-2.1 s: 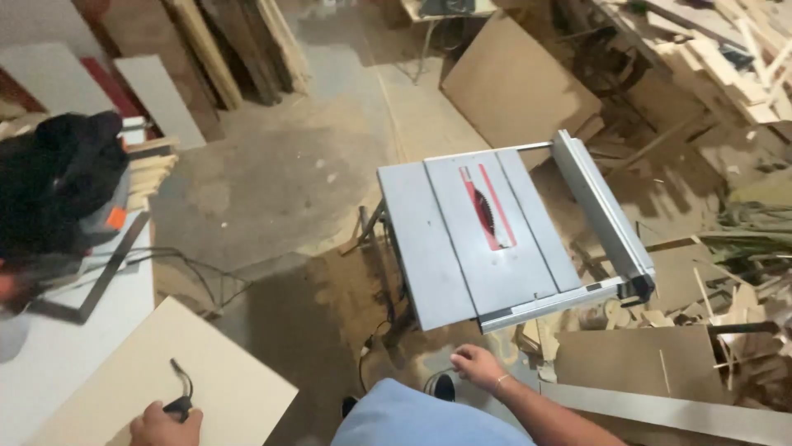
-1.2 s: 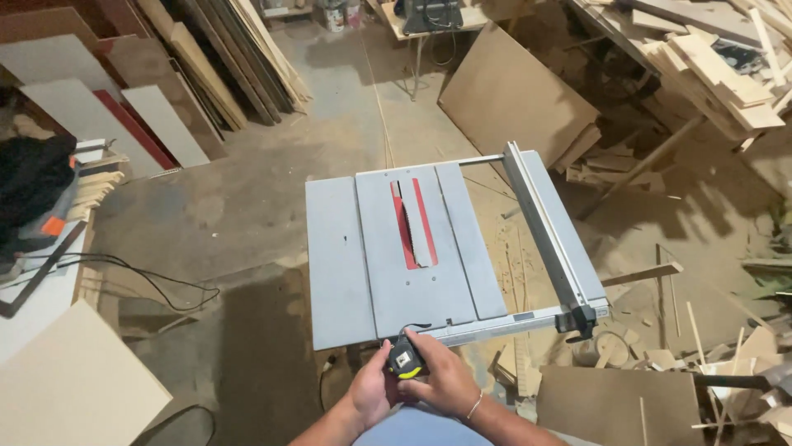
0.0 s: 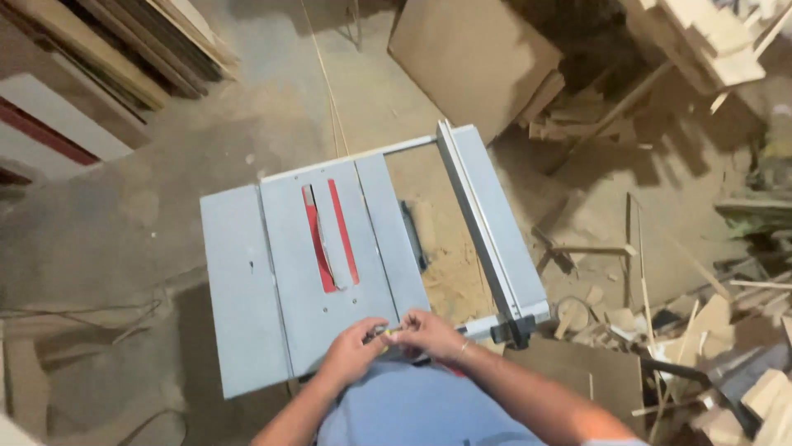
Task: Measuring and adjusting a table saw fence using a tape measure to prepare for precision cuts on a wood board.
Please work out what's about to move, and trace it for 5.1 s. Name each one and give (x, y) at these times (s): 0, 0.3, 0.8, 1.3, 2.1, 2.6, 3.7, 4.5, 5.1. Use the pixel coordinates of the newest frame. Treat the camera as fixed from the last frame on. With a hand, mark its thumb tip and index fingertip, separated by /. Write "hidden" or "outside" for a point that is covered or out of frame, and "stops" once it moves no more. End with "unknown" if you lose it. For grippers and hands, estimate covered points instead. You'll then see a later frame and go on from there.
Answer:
yellow and black tape measure: (376, 334) (344, 350) (320, 347) (288, 328) (295, 319) (319, 303) (312, 285) stops
left hand: (391, 335)/(388, 326) (354, 350)/(355, 344) (330, 344)/(332, 340) (300, 327)/(304, 323) (309, 312)/(310, 310) (332, 289)/(335, 288) (327, 272)/(327, 273) stops
right hand: (388, 336)/(406, 332) (448, 302)/(455, 306) (490, 275)/(495, 283) (537, 241)/(536, 247) (533, 235)/(532, 236) (512, 224)/(515, 227) (502, 222)/(501, 229) (509, 223)/(505, 230) (484, 248)/(498, 237)

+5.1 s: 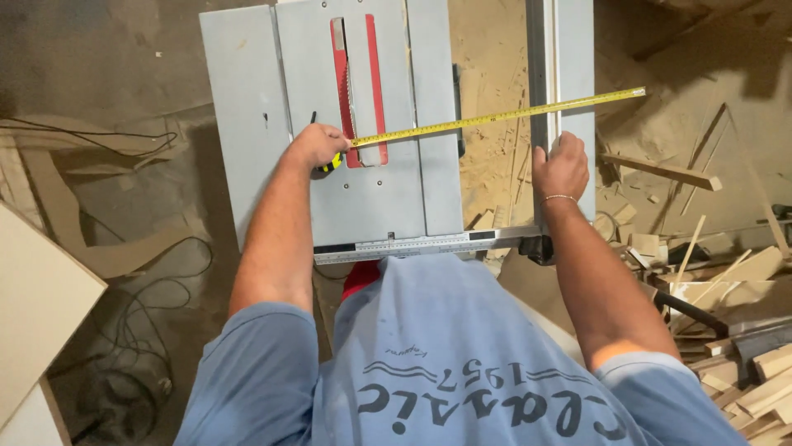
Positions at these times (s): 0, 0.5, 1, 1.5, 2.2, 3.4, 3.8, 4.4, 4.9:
yellow and black tape measure: (329, 160) (329, 160) (324, 161) (319, 156) (330, 196) (308, 214) (296, 222) (292, 229) (301, 252)
aluminum rip fence with black locking handle: (543, 102) (545, 101) (543, 103) (534, 100) (544, 98) (579, 117) (586, 143) stops
left hand: (351, 147)/(349, 148) (350, 147)/(349, 148) (349, 150)/(345, 151) (348, 146)/(341, 144) (360, 189)/(350, 190) (319, 191)/(314, 201) (314, 204)/(307, 212) (321, 222)/(311, 228) (329, 269)/(318, 262)
right hand: (538, 151)/(560, 140) (537, 151)/(558, 144) (558, 251)/(553, 261) (551, 254)/(542, 250) (533, 241)/(555, 236) (567, 231)/(603, 218) (447, 263)/(441, 264) (388, 238)/(382, 236) (433, 330)/(440, 314)

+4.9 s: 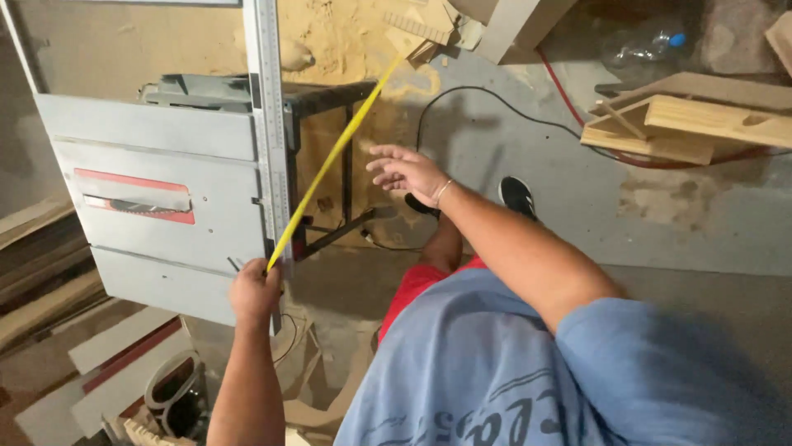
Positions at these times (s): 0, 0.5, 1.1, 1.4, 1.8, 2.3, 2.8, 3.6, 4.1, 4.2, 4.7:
yellow and black tape measure: (269, 282) (428, 318) (392, 320) (282, 309) (234, 290) (235, 287) (214, 286) (210, 297) stops
left hand: (278, 265)/(273, 273) (441, 293)/(431, 293) (398, 297)/(392, 297) (264, 287)/(274, 295) (226, 270)/(230, 286) (229, 263)/(230, 277) (216, 272)/(209, 277) (268, 281)/(286, 286) (281, 254)/(297, 259) (280, 245)/(297, 250) (292, 242)/(303, 244)
right hand: (385, 165)/(373, 151) (485, 191)/(479, 187) (476, 187)/(469, 189) (346, 146)/(350, 140) (242, 102)/(252, 112) (258, 108)/(279, 110) (277, 111)/(301, 100) outside outside outside outside

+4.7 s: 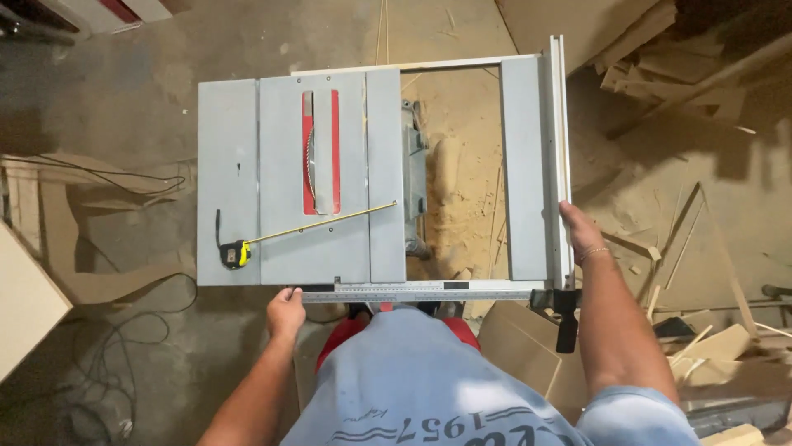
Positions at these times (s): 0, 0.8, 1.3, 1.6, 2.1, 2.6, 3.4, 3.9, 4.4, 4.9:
yellow and black tape measure: (234, 254) (234, 254) (234, 254) (234, 254) (234, 254) (244, 250) (244, 216) (235, 204) stops
left hand: (298, 290)/(296, 291) (312, 276)/(302, 286) (312, 278)/(304, 288) (306, 277)/(301, 288) (278, 271)/(266, 276) (257, 252)/(254, 256) (256, 216)/(262, 213) (245, 203)/(248, 204) stops
right hand: (560, 199)/(564, 204) (417, 271)/(417, 254) (414, 282)/(417, 261) (429, 289)/(442, 286) (445, 287)/(453, 266) (353, 292)/(360, 286) (438, 212)/(438, 219) (452, 193)/(450, 200) (455, 193)/(455, 200) (465, 194)/(463, 200)

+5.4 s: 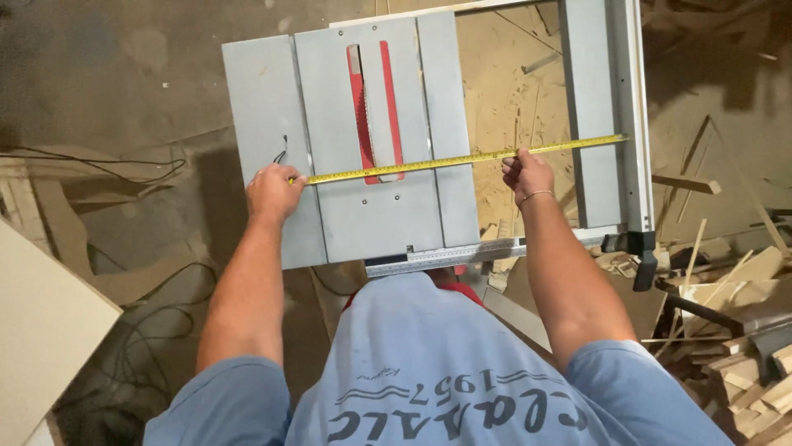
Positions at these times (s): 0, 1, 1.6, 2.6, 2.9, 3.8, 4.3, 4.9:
yellow and black tape measure: (290, 182) (292, 183) (298, 182) stops
aluminum rip fence with black locking handle: (631, 111) (633, 86) (638, 83) (643, 86) (644, 83) (647, 90) (641, 100) (639, 89)
left hand: (303, 180)/(300, 179) (306, 178)/(301, 183) (309, 177)/(307, 181) (315, 175)/(313, 180) stops
right hand: (521, 147)/(520, 154) (628, 198)/(657, 195) (633, 198)/(651, 207) (636, 198)/(663, 196) (635, 198)/(663, 199) (635, 198)/(653, 202) stops

